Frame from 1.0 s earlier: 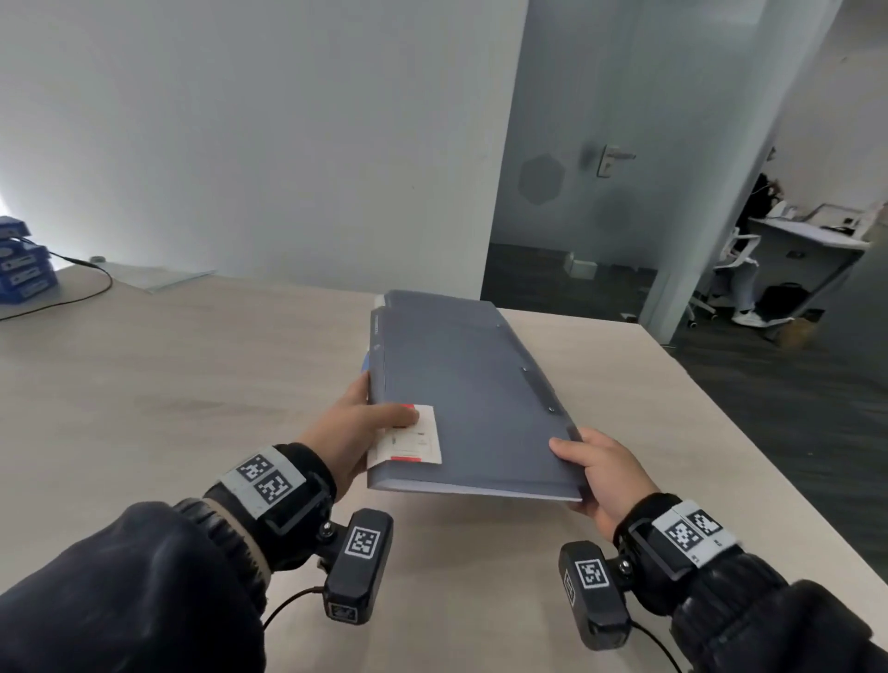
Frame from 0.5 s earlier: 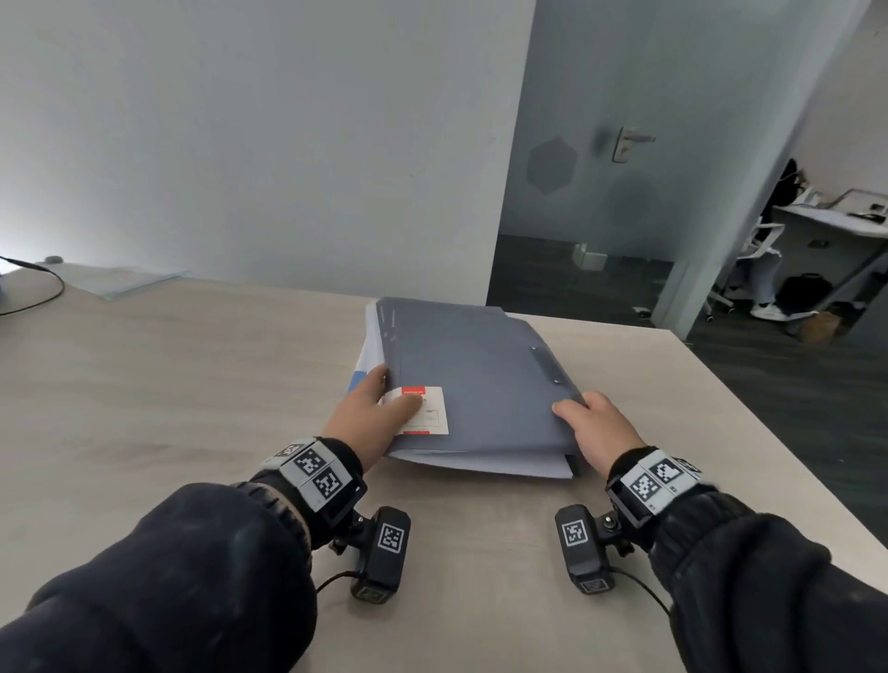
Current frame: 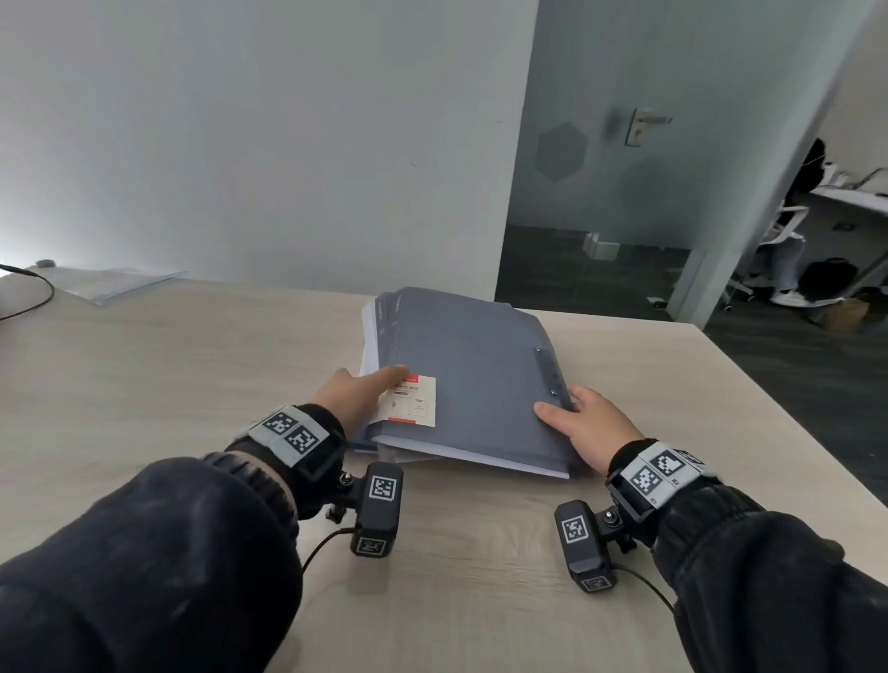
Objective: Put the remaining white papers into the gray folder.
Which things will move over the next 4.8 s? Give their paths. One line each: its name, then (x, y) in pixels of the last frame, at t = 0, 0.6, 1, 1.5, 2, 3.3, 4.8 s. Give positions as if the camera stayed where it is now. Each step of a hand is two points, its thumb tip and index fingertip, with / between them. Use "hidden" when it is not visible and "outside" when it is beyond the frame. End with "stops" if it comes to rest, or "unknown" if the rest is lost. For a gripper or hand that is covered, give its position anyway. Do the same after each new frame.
stack of gray and blue folders: (466, 380) (466, 437) (471, 518) (555, 584) (566, 659) (555, 531) (677, 371)
left hand: (414, 365)/(370, 389) (408, 457)/(406, 473) (391, 578)/(369, 544) outside/(363, 559) outside/(327, 520) (492, 603)/(449, 580) (598, 380)/(588, 396)
right hand: (536, 406)/(546, 391) (553, 488)/(562, 453) (578, 578)/(600, 541) (685, 600)/(635, 529) outside/(715, 517) (643, 615)/(637, 595) (784, 432)/(767, 428)

